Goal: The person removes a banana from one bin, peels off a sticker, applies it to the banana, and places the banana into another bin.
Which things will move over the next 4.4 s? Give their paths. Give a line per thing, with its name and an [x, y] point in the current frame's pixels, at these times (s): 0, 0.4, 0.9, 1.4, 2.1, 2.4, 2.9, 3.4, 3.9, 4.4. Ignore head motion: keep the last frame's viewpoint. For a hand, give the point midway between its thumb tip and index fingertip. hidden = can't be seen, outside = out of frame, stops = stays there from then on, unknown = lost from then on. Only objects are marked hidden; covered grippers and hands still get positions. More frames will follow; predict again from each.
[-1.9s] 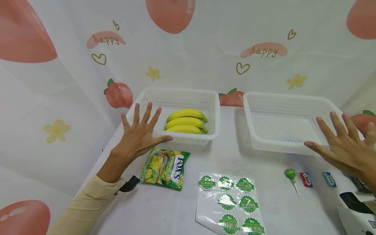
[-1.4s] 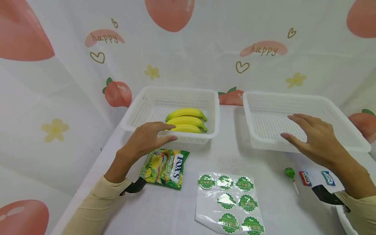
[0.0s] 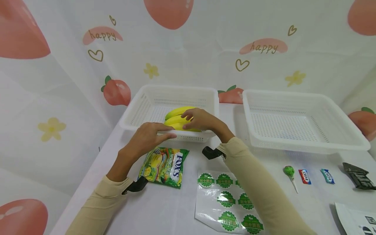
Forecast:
yellow banana: [182, 126] [181, 126] [182, 124] [194, 108] [222, 147] [223, 153] [224, 153] stops
left hand: [171, 134] [171, 134] [171, 134] [171, 134] [171, 134] [172, 134] [195, 155] [203, 177] [203, 178] [207, 176]
right hand: [180, 123] [183, 126] [186, 125] [205, 112] [234, 152] [234, 158] [235, 156] [235, 156] [232, 157] [214, 181]

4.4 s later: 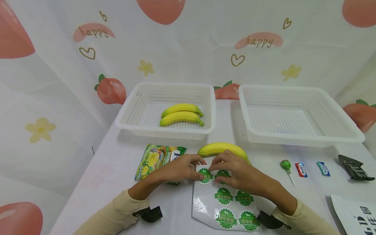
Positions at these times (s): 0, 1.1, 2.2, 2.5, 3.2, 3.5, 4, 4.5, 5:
round green sticker: [205, 176] [206, 171] [217, 157] [223, 152] [223, 150] [223, 149] [223, 150] stops
left hand: [204, 174] [205, 168] [211, 158] [217, 152] [223, 148] [222, 149] [221, 149] [222, 151] [222, 154]
right hand: [211, 178] [214, 178] [225, 155] [229, 152] [230, 150] [230, 150] [225, 151] [225, 153] [224, 155]

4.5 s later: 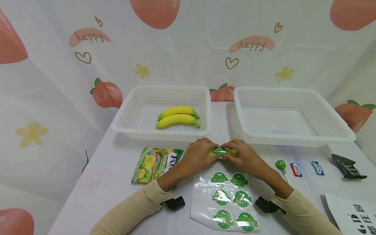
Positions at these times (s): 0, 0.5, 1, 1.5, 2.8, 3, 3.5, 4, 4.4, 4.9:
yellow banana: [221, 153] [221, 154] [225, 156] [223, 157] [276, 106] [272, 113] [270, 128] [269, 131] stops
round green sticker: [220, 152] [219, 154] [220, 154] [221, 156] [276, 104] [272, 111] [270, 126] [268, 130] stops
left hand: [218, 152] [219, 156] [226, 150] [245, 126] stops
right hand: [221, 154] [220, 156] [230, 159] [230, 160] [288, 108] [282, 114] [281, 130] [280, 131] [278, 126] [276, 133]

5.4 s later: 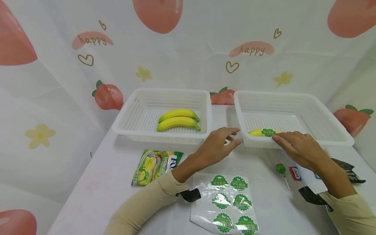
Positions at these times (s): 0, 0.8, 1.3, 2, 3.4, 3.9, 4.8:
yellow banana: [179, 121] [179, 121] [179, 121] [179, 121] [178, 122] [176, 124] [191, 110]
left hand: [239, 136] [176, 136] stops
right hand: [275, 138] [275, 138] [268, 133] [203, 112] [178, 120] [180, 124] [202, 113]

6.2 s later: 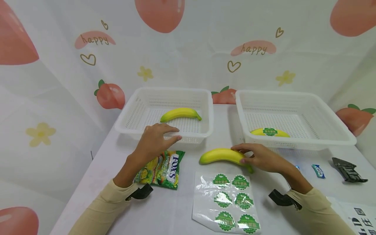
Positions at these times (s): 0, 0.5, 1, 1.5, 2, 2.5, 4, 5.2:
round green sticker: [221, 181] [221, 181] [221, 181] [220, 183] [220, 179] [220, 178] [225, 170] [223, 154]
left hand: [179, 136] [207, 174] [210, 183] [209, 183] [212, 176] [211, 175] [214, 177] [220, 153]

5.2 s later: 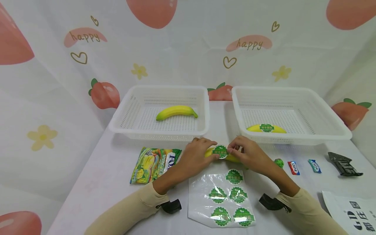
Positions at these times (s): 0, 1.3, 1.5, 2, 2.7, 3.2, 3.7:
yellow banana: [222, 153] [221, 154] [221, 154] [222, 156] [227, 158] [226, 158] [261, 146]
round green sticker: [220, 152] [220, 154] [220, 154] [221, 156] [223, 158] [224, 157] [260, 145]
left hand: [217, 151] [219, 156] [219, 156] [218, 158] [243, 135] [247, 130] [247, 130]
right hand: [227, 153] [220, 156] [221, 157] [224, 160] [227, 159] [231, 160] [269, 146]

